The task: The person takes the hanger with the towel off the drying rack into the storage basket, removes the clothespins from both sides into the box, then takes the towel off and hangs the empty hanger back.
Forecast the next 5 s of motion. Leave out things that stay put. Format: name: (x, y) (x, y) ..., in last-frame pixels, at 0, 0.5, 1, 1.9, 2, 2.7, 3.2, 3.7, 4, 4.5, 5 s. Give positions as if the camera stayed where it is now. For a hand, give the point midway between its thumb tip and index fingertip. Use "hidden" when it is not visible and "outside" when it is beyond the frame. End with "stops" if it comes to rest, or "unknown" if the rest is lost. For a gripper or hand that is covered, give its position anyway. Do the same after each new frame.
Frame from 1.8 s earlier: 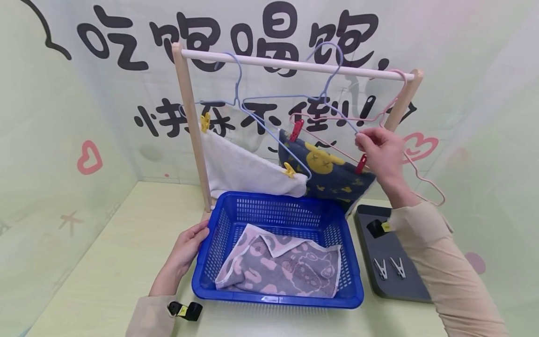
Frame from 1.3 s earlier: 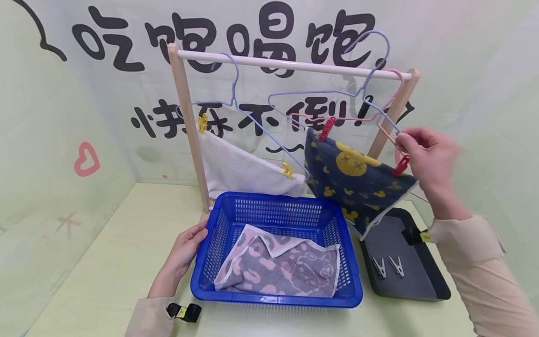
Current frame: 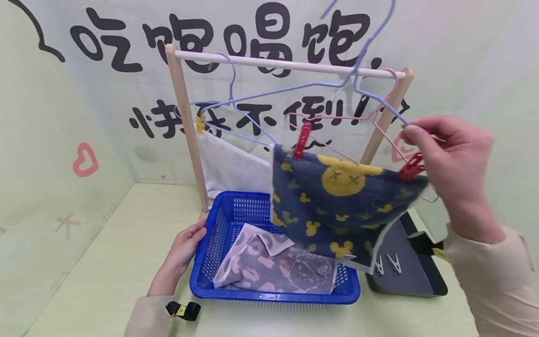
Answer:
blue wire hanger: (347, 88) (281, 133) (268, 167) (272, 200) (270, 202) (268, 212) stops
navy towel with yellow print: (339, 206) (287, 213) (277, 231) (284, 244) (284, 244) (282, 253) stops
red clothespin: (412, 168) (341, 185) (326, 214) (329, 243) (328, 245) (330, 254) (328, 249) (329, 250) (329, 251) (334, 242) (373, 237)
red clothespin: (302, 139) (253, 170) (245, 202) (253, 238) (253, 241) (252, 257) stops
left hand: (200, 223) (200, 224) (199, 224) (180, 227) (182, 231) (185, 246) (183, 244) stops
right hand: (396, 128) (324, 157) (307, 188) (305, 219) (304, 219) (301, 228) (320, 227) (318, 240) (319, 241) (330, 229) (366, 227)

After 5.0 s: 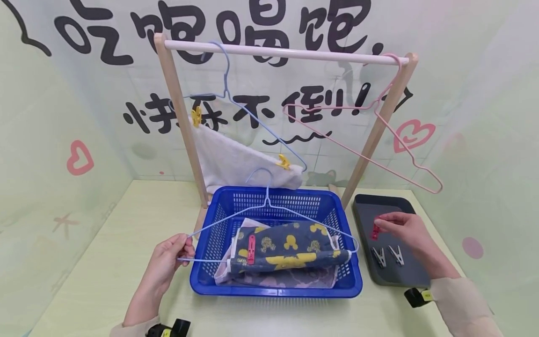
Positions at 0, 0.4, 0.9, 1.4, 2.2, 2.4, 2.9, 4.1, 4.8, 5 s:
navy towel with yellow print: (287, 248) (287, 247) (288, 248) (287, 248) (288, 248) (288, 248) (283, 256) (281, 259) (279, 256) (281, 253)
red clothespin: (376, 230) (411, 253) (413, 266) stops
red clothespin: (251, 249) (251, 249) (252, 250) (252, 250) (253, 249) (252, 250) (253, 250) (253, 251) (259, 243) (276, 231)
right hand: (368, 221) (401, 247) (401, 256) (401, 258) (377, 226) (342, 225) (261, 240) (246, 242) (254, 228) (270, 219)

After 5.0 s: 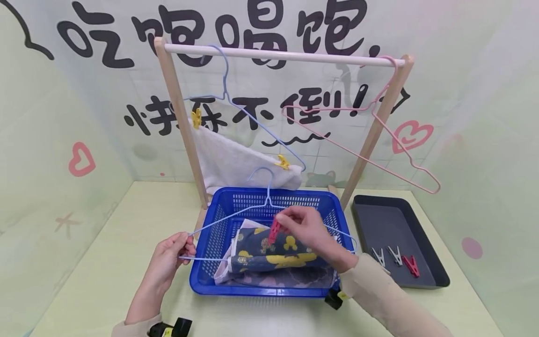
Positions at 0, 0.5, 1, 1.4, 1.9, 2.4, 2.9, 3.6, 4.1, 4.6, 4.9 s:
blue wire hanger: (268, 206) (268, 206) (269, 206) (269, 205) (269, 206) (266, 202) (260, 195) (254, 189) (243, 179) (249, 185) (249, 185)
navy towel with yellow print: (280, 253) (287, 248) (288, 248) (289, 247) (288, 247) (287, 246) (285, 246) (280, 241) (277, 244) (279, 250) (279, 250)
red clothespin: (275, 230) (335, 220) (375, 222) (378, 233) stops
left hand: (184, 237) (184, 237) (185, 236) (184, 236) (183, 236) (183, 235) (181, 234) (176, 231) (167, 227) stops
right hand: (269, 219) (330, 211) (367, 215) (368, 229) (366, 229) (366, 229) (345, 229) (322, 245) (315, 266) (318, 225) (316, 228)

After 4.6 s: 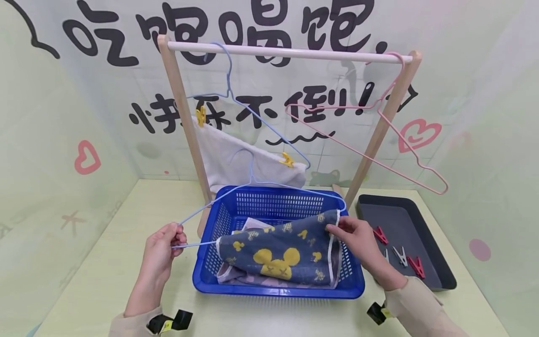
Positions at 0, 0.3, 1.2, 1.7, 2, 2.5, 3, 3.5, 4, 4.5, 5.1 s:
blue wire hanger: (252, 183) (252, 184) (249, 181) (248, 180) (250, 183) (248, 179) (246, 178) (252, 185) (259, 194) (270, 205) (300, 219)
left hand: (174, 226) (174, 226) (174, 226) (172, 227) (174, 228) (173, 226) (173, 227) (174, 228) (177, 232) (188, 238) (189, 225)
right hand: (321, 225) (319, 228) (326, 271) (329, 228) (333, 212) (317, 252) (316, 266) (318, 241) (339, 209) (335, 230) (371, 252)

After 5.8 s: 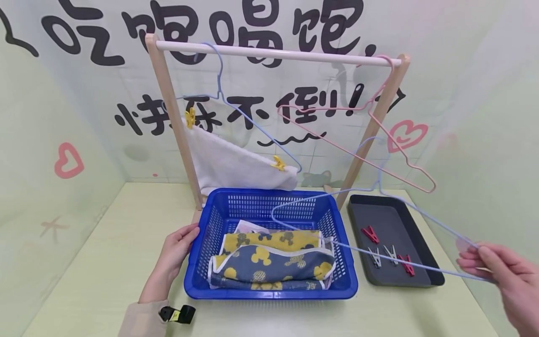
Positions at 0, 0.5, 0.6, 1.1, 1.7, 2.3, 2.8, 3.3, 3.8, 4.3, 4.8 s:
blue wire hanger: (377, 194) (378, 148) (378, 138) (379, 85) (346, 108) (336, 107) (327, 106) stops
blue wire hanger: (220, 99) (220, 99) (220, 99) (220, 99) (220, 99) (220, 99) (220, 99) (220, 99) (220, 99) (221, 99) (229, 84)

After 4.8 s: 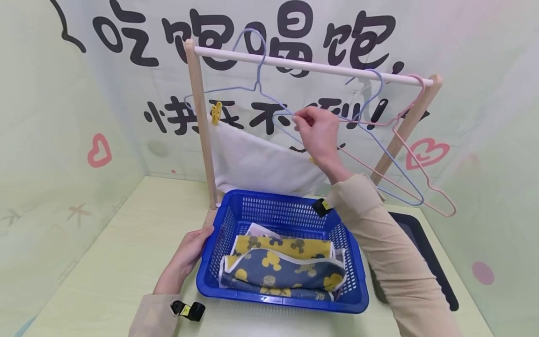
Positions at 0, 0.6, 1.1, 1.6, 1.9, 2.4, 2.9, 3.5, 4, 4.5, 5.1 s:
blue wire hanger: (258, 91) (306, 53) (354, 17) (349, 32) (325, 76) (304, 150) (288, 192) (282, 203) (279, 205) stops
white towel: (259, 164) (301, 151) (321, 148) (311, 176) (296, 195) (285, 223) (281, 236) (279, 241) stops
yellow clothespin: (216, 112) (244, 91) (263, 69) (257, 82) (245, 117) (239, 178) (231, 221) (227, 240) stops
yellow clothespin: hidden hidden (430, 135) (424, 144) (396, 166) (364, 217) (352, 246) (346, 256) (345, 253) (345, 250) (347, 247)
left hand: (211, 230) (212, 229) (211, 229) (211, 229) (210, 230) (210, 230) (198, 216) (197, 224) stops
right hand: (287, 116) (345, 81) (404, 57) (397, 71) (367, 109) (333, 175) (317, 208) (309, 219) (320, 219) (334, 241) (341, 233)

